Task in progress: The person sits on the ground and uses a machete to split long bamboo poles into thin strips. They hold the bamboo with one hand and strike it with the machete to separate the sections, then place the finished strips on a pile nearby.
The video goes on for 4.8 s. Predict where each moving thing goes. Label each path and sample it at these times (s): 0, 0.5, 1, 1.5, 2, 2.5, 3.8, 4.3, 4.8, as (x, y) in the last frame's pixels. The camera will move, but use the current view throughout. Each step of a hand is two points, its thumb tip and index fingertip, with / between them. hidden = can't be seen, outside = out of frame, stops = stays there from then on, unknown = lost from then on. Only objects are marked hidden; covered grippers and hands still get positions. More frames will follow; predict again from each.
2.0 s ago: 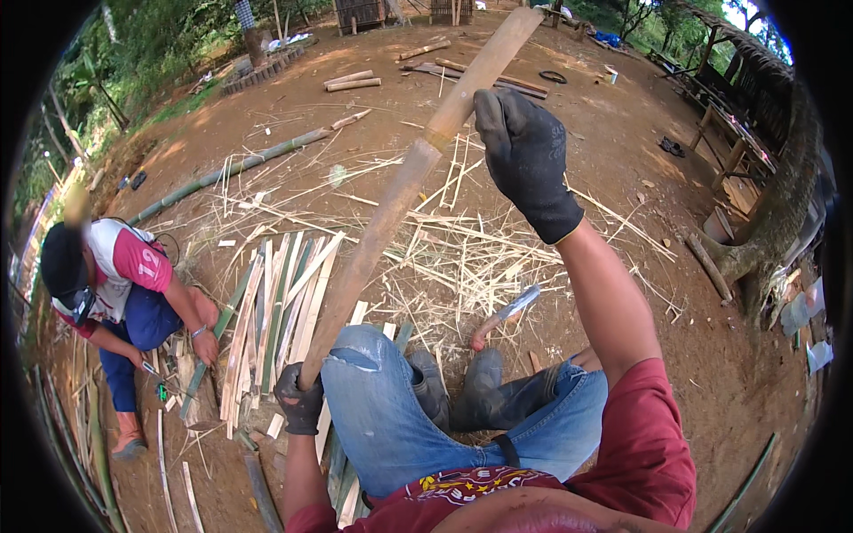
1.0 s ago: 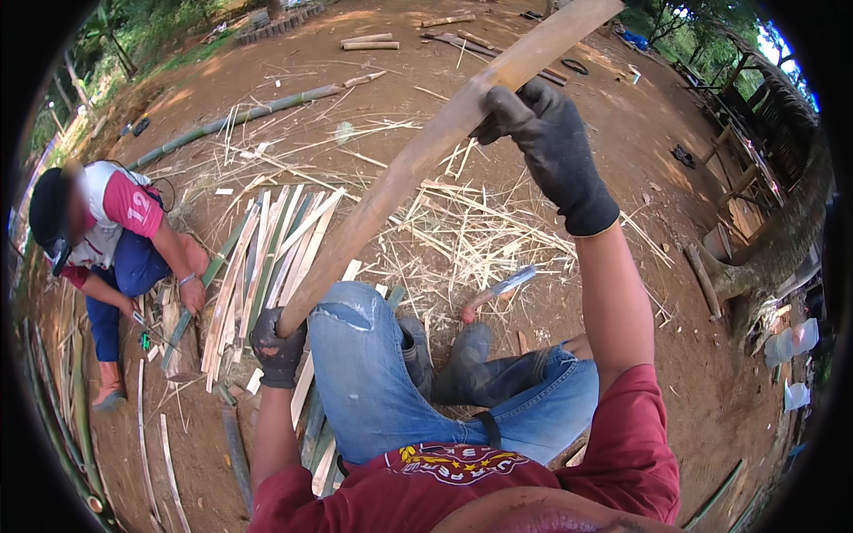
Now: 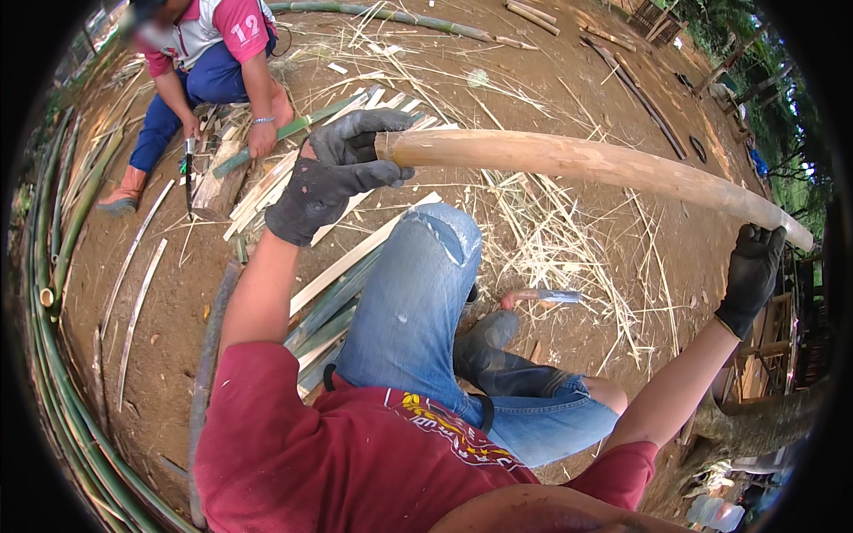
long tan bamboo strip: (600, 161) (611, 168) (616, 158) (642, 218) (601, 134) (551, 195) (416, 188) (414, 174) (419, 170)
machete with reddish wooden handle: (541, 296) (541, 296) (541, 296) (541, 296) (541, 296) (541, 296) (570, 293) (483, 242) (482, 251)
left hand: (401, 172)/(402, 119) (402, 129)/(409, 124) (393, 97)/(380, 84) (625, 175)/(621, 134) (600, 180)/(593, 164) (600, 134)/(584, 134) (289, 83)/(312, 89) (318, 55)/(316, 67) (316, 49)/(334, 56)
right hand: (772, 232)/(768, 216) (752, 239)/(764, 226) (738, 241)/(758, 233) (739, 168)/(721, 159) (558, 232)/(588, 200) (505, 251)/(506, 250) (563, 281)/(556, 281) (477, 255)/(474, 268) (484, 259)/(473, 275)

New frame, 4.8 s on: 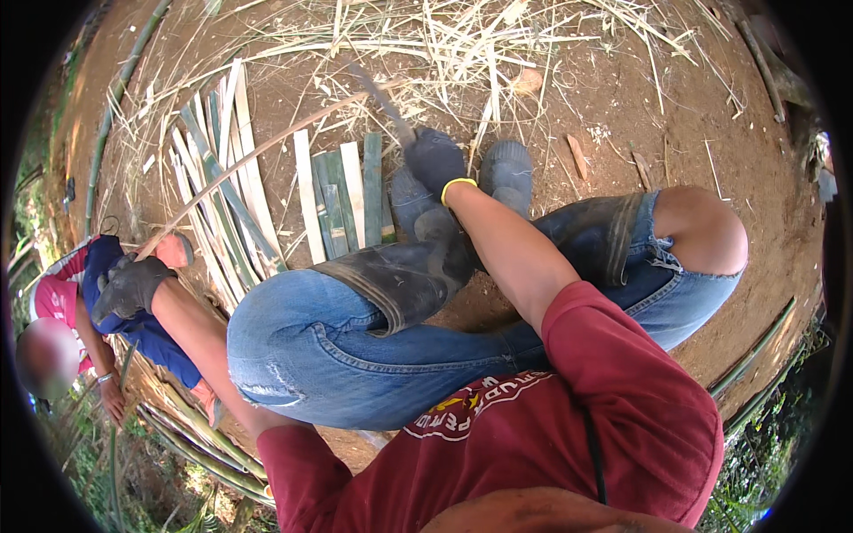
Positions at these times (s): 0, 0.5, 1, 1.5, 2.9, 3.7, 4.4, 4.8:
long tan bamboo strip: (256, 153) (254, 149) (270, 135) (262, 149) (259, 154) (263, 154) (265, 156) (270, 157)
machete with reddish wooden handle: (397, 123) (404, 123) (409, 125) (392, 131) (381, 129) (374, 137) (433, 131) (420, 136)
left hand: (97, 306)/(103, 275) (89, 310)/(100, 265) (97, 280)/(108, 240) (100, 301)/(108, 267) (128, 270)/(115, 292) (127, 271)/(111, 300) (114, 302)/(120, 269) (117, 315)/(122, 268)
right hand: (409, 126)/(424, 144) (415, 136)/(423, 145) (428, 155)/(436, 150) (412, 154)/(421, 158) (405, 167)/(416, 164) (407, 170)/(416, 171) (431, 158)/(441, 160) (427, 155)/(444, 165)

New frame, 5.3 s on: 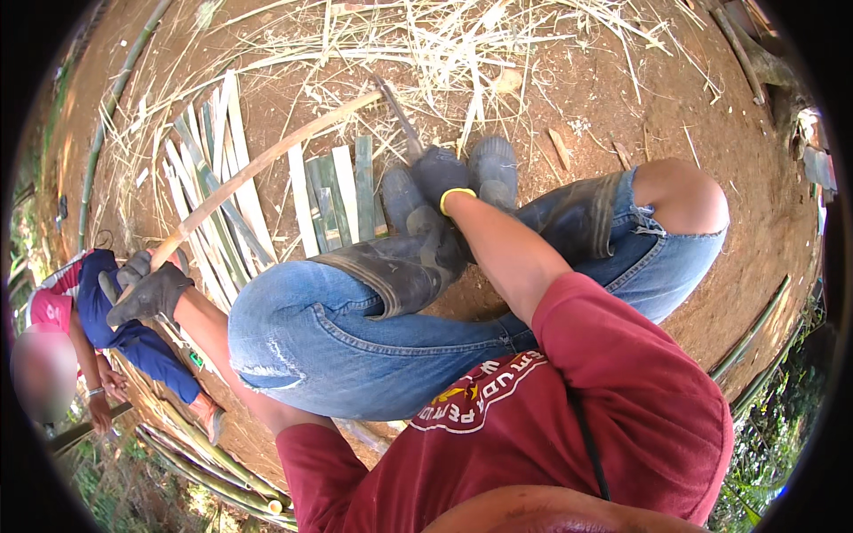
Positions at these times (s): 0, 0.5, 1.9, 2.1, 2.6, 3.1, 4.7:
long tan bamboo strip: (263, 161) (254, 166) (173, 175) (157, 164) (120, 192) (159, 133) (166, 226)
machete with reddish wooden handle: (407, 129) (406, 134) (425, 66) (438, 32) (464, 7) (535, 1) (487, 72)
left hand: (110, 328)/(103, 267) (114, 326)/(111, 271) (45, 268)/(56, 226) (32, 257)/(34, 194) unknown
right hand: (416, 153)/(432, 159) (427, 155)/(433, 155) (413, 74)/(416, 99) (418, 39)/(415, 70) (434, 24)/(424, 44) (491, 8)/(479, 4) (467, 63)/(458, 71)

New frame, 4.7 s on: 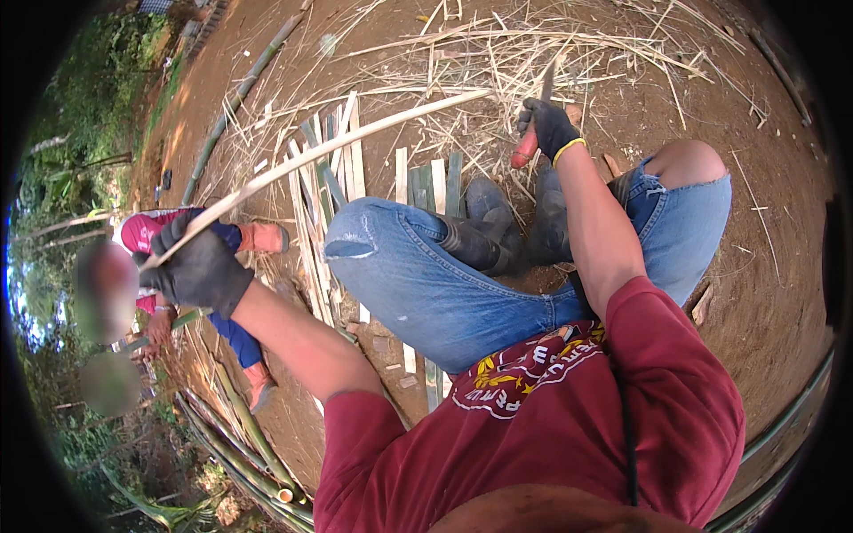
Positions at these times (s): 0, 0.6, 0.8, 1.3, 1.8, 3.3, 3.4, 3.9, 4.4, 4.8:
long tan bamboo strip: (313, 153) (351, 124) (360, 126) (338, 132) (340, 129) (335, 127) (336, 119) (332, 125) (337, 117) (338, 125)
machete with reddish wooden handle: (544, 104) (359, 148) (362, 149) (412, 127) (470, 142) (432, 133) (446, 131) (423, 133) (448, 132) (425, 132)
left hand: (139, 280)/(149, 255) (199, 160)/(252, 140) (200, 164)/(252, 146) (184, 168)/(221, 141) (206, 155)/(220, 148) (206, 165)/(220, 147) (206, 161)/(227, 135) (202, 161)/(233, 152) (211, 150)/(234, 133) (205, 158)/(230, 139)
right hand: (528, 97)/(523, 104) (399, 189)/(404, 182) (397, 186)/(407, 177) (415, 157)/(421, 147) (465, 131)/(463, 150) (423, 123)/(429, 151) (438, 122)/(440, 145) (421, 131)/(428, 158) (440, 125)/(437, 154) (419, 123)/(422, 155)

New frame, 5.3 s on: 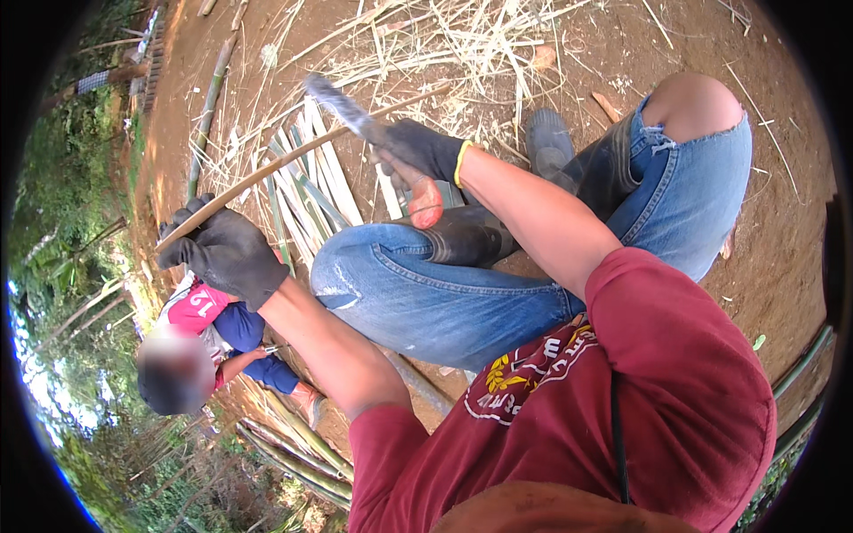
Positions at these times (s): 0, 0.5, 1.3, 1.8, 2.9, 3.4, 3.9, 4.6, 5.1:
long tan bamboo strip: (296, 153) (295, 151) (296, 153) (282, 162) (294, 145) (292, 148) (284, 152) (275, 168) (285, 150)
machete with reddish wooden handle: (373, 135) (371, 133) (368, 139) (340, 154) (473, 102) (384, 126) (350, 140) (180, 285) (428, 111)
left hand: (164, 254)/(172, 230) (164, 254)/(170, 225) (168, 247)/(169, 233) (172, 248)/(172, 226) (165, 217)/(172, 207) (169, 231)/(174, 211) (172, 225)/(180, 207) (183, 226)/(178, 256) (181, 226)/(184, 211)
right hand: (363, 132)/(379, 161) (358, 129)/(372, 157) (359, 137)/(374, 165) (328, 159)/(344, 185) (464, 87)/(458, 103) (370, 115)/(381, 138) (335, 125)/(355, 160) (167, 265)/(209, 290) (416, 98)/(421, 119)

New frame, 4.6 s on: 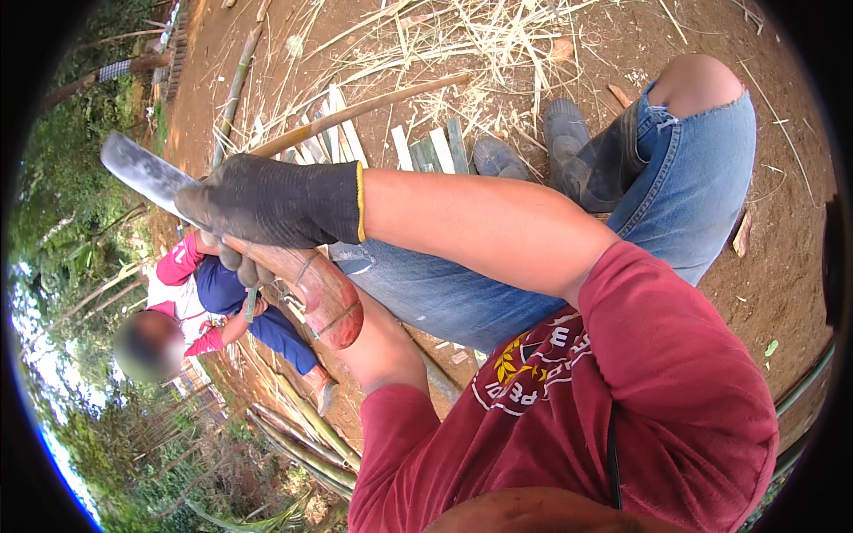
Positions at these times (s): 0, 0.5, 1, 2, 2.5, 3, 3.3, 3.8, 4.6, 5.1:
long tan bamboo strip: (307, 131) (318, 114) (290, 127) (315, 112) (319, 103) (340, 104) (339, 110) (338, 113) (311, 121) (302, 125)
machete with reddish wooden handle: (207, 211) (456, 92) (334, 124) (176, 406) (459, 71) (338, 114) (439, 91) (510, 88) (312, 105) (339, 85)
left hand: (214, 176)/(205, 205) (212, 175)/(216, 163) (219, 182)/(217, 164) (249, 164)/(246, 158) (214, 146)/(210, 151) (211, 163)/(215, 157) (210, 171)/(209, 162) (208, 178)/(202, 168) (174, 210)/(198, 174) (178, 212)/(206, 177)
right hand: (199, 187)/(233, 222) (444, 78)/(448, 99) (315, 109)/(343, 143) (155, 380)/(172, 367) (440, 85)/(435, 88) (367, 126)/(358, 112) (461, 100)/(455, 96) (521, 97)/(523, 98) (364, 136)/(361, 103) (369, 104)/(383, 94)

